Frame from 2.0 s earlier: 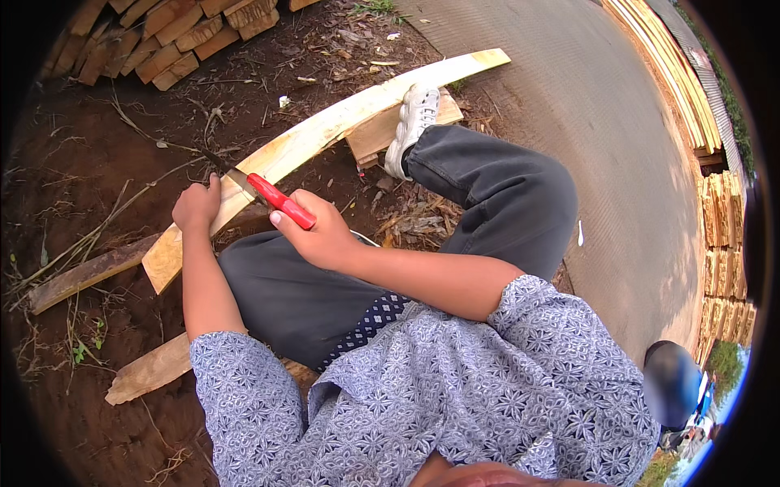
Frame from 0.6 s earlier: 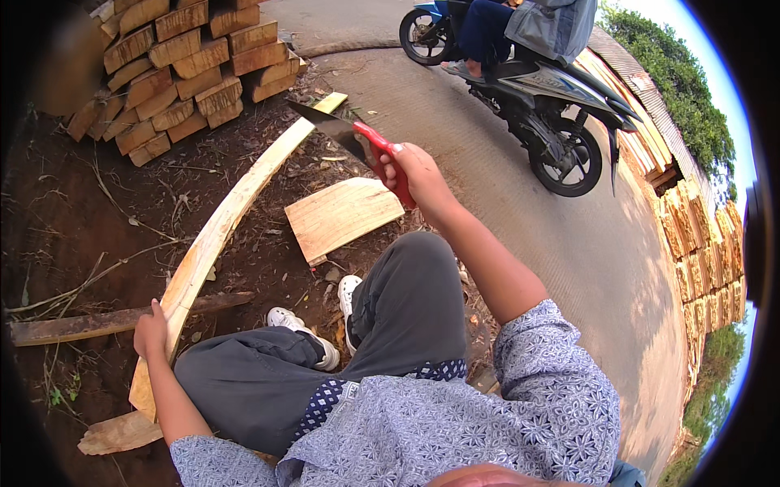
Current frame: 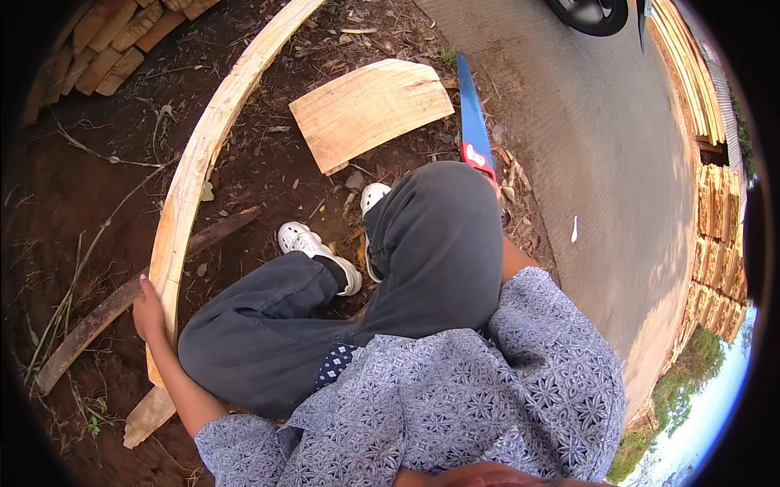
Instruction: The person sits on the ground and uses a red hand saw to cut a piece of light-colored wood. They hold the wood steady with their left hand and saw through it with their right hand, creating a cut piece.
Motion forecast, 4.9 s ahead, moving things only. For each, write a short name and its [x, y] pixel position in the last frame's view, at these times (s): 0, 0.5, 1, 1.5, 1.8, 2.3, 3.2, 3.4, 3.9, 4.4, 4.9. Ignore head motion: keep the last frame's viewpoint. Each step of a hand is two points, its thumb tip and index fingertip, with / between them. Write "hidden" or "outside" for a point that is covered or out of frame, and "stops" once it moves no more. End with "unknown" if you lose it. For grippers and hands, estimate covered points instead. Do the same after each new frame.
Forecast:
red-handled hand saw: [474, 128] [440, 134] stops
long pale wooden plank: [210, 134] [183, 198] [198, 200] [211, 175] [229, 170] [217, 181] [247, 174] [254, 158] stops
short wide wooden block: [369, 111] [369, 111] [367, 107] [310, 101] [294, 120] [273, 143] [237, 133] stops
dark bark-covered wood strip: [119, 301] [119, 301] [119, 301] [119, 301] [119, 301] [119, 301] [119, 301] [119, 301] [119, 322] [144, 453] [193, 475]
left hand: [143, 274]/[151, 295] [151, 280]/[162, 300] [185, 278]/[197, 295] [211, 244]/[217, 260] [223, 239]/[229, 257] [224, 261]/[232, 273] [250, 247]/[239, 252] [199, 254]/[194, 263] [166, 260]/[160, 265] [139, 414]/[130, 413] [200, 413]/[192, 412]
right hand: [462, 171]/[475, 165] [396, 143]/[410, 146] [422, 110]/[403, 116] [355, 88]/[342, 101] [333, 84]/[325, 99] [298, 86]/[290, 99] [428, 91]/[420, 98] [428, 107]/[418, 112] [445, 98]/[435, 105] [424, 87]/[415, 93] [459, 108]/[445, 111]

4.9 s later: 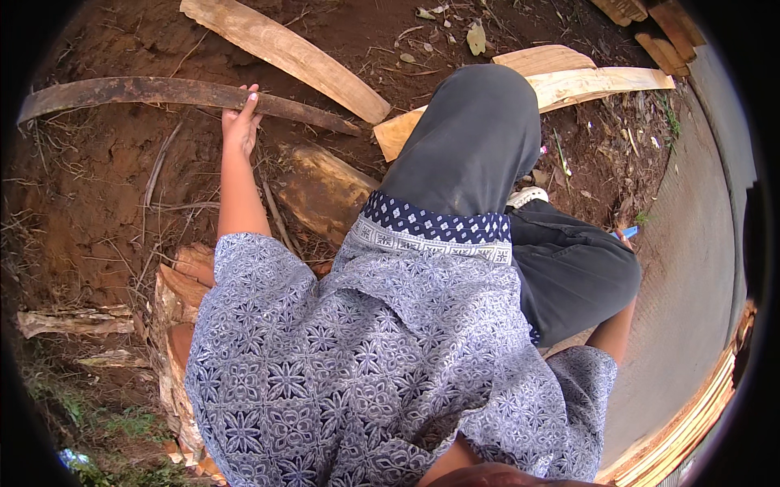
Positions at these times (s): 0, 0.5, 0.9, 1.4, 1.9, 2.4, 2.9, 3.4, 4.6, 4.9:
red-handled hand saw: [629, 233] [629, 233] [629, 233] [629, 233] [629, 233] [629, 233] [629, 233] [620, 264] hidden [590, 101]
long pale wooden plank: [551, 89] [551, 89] [551, 89] [551, 89] [551, 89] [551, 89] [551, 89] [552, 99] [551, 107] [531, 107]
dark bark-covered wood strip: [189, 91] [235, 84] stops
left hand: [255, 92]/[244, 86] [317, 125]/[307, 136] [443, 134]/[429, 125] [436, 144]/[425, 126] [459, 164]/[455, 138] [497, 192]/[502, 160] [441, 142]/[443, 104] [403, 141]/[429, 110] [474, 123]/[455, 107] [466, 127]/[446, 112]
right hand: [628, 240]/[618, 231] [579, 330]/[575, 324] [543, 286]/[542, 284] [524, 226]/[525, 227] [529, 242]/[530, 241] [531, 244]/[531, 245] [533, 245]/[533, 248] [537, 272]/[537, 276] [745, 290]/[737, 277] [606, 127]/[598, 136]

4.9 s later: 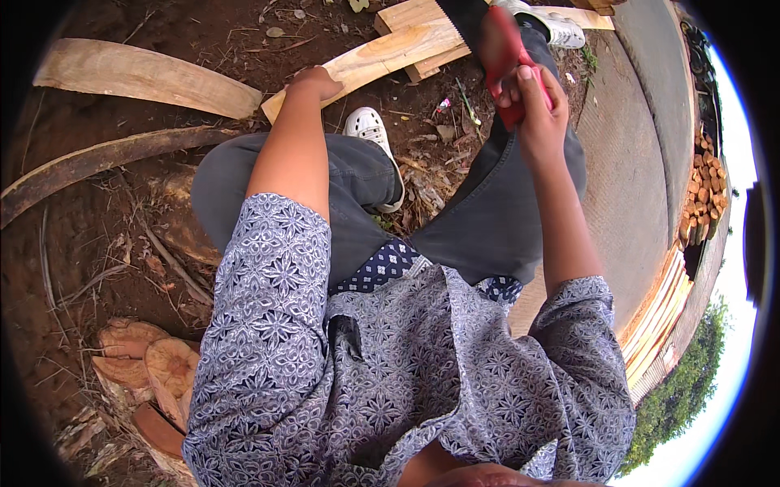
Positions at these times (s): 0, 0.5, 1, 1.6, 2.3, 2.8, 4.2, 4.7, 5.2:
red-handled hand saw: [485, 34] [415, 31] [411, 37] [407, 37] [422, 65] [417, 56] [412, 30] [429, 53] [430, 45]
long pale wooden plank: [408, 46] [425, 25] [424, 32] [422, 33] [413, 37] [419, 28] [431, 27] stops
left hand: [338, 84]/[312, 74] [335, 50]/[312, 59] [335, 47]/[316, 62] [337, 43]/[325, 56] [338, 40]/[326, 60] [337, 43]/[328, 60] [338, 38]/[326, 55] stops
right hand: [519, 68]/[508, 77] [421, 74]/[426, 89] [420, 83]/[439, 101] [408, 81]/[429, 99] [436, 119]/[451, 136] [431, 114]/[440, 126] [405, 79]/[421, 95] [428, 110]/[443, 127] [417, 126]/[431, 134]

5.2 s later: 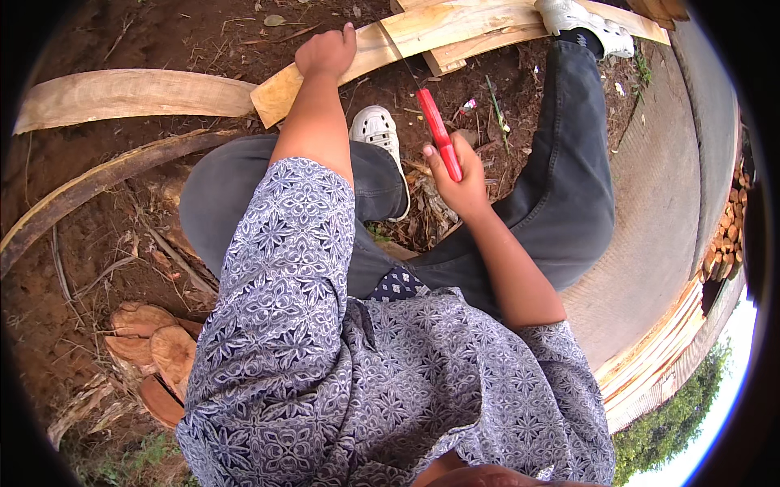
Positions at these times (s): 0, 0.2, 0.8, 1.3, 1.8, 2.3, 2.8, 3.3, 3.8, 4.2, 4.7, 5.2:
red-handled hand saw: [417, 85] [441, 115] [405, 60] [432, 79] [413, 70] [441, 100] [413, 62] [442, 97] [409, 62] [430, 90] [419, 52] [415, 55]
right hand: [426, 148]/[442, 158] [456, 185]/[469, 195] [413, 117]/[428, 131] [451, 132]/[465, 155] [415, 129]/[427, 140] [461, 171]/[470, 186] [422, 118]/[429, 126] [457, 159]/[460, 171] [417, 115]/[422, 124] [444, 152]/[452, 165] [430, 109]/[442, 130] [430, 113]/[442, 135]

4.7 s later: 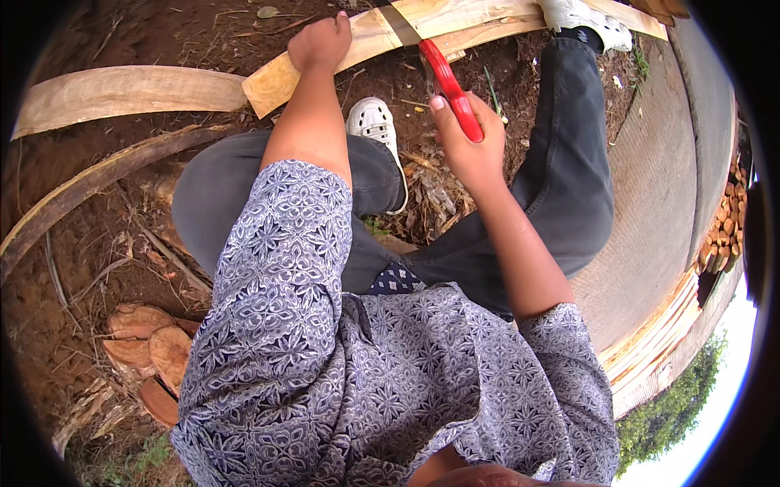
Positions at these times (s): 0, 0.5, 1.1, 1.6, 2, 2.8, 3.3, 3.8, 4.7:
red-handled hand saw: [420, 44] [416, 47] [428, 72] [403, 26] [413, 51] [400, 33] [439, 88] [396, 26] [399, 22]
right hand: [432, 102]/[443, 122] [431, 106]/[443, 128] [446, 135]/[451, 147] [422, 58]/[426, 76] [421, 111]/[428, 121] [415, 78]/[420, 89] [455, 153]/[456, 158] [410, 70]/[414, 85] [428, 50]/[427, 62]

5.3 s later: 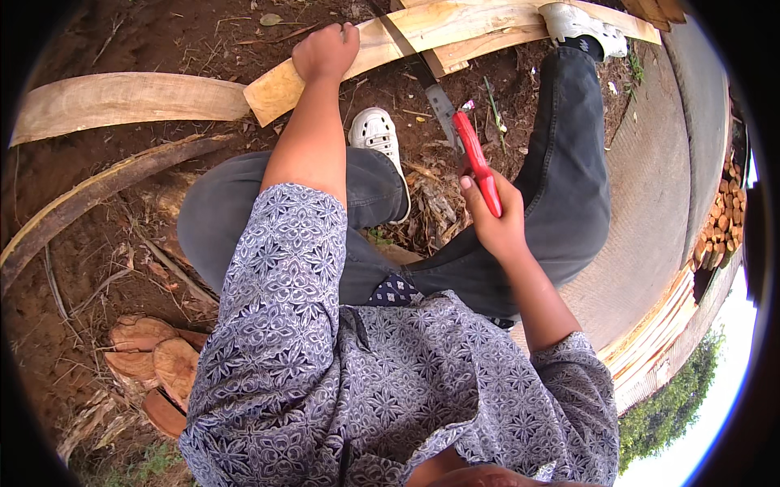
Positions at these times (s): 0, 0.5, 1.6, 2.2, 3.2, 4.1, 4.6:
red-handled hand saw: [446, 110] [406, 29] [435, 84] [408, 46] [401, 31] [414, 51] [441, 75]
right hand: [463, 180]/[464, 181] [431, 55]/[445, 54] [455, 149]/[465, 107] [421, 94]/[430, 65] [414, 57]/[420, 35] [426, 105]/[437, 70] [471, 126]/[477, 90]

